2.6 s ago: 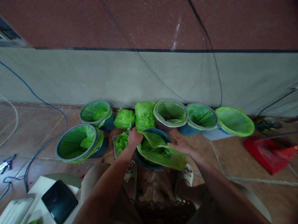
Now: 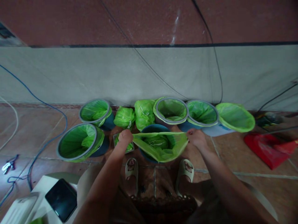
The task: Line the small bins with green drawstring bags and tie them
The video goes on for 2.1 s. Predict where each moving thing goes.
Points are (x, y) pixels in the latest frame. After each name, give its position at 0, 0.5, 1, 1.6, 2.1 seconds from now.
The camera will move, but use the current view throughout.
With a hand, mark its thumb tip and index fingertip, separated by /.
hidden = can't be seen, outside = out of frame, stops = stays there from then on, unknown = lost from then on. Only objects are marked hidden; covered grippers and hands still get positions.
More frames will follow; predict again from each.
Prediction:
right hand: (188, 135)/(186, 135) (185, 135)/(182, 132) (186, 137)/(183, 137) (184, 137)/(184, 139) (167, 138)/(166, 129)

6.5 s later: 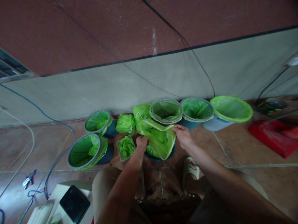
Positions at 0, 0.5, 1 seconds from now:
right hand: (171, 127)/(170, 128) (173, 131)/(170, 131) (177, 132)/(175, 133)

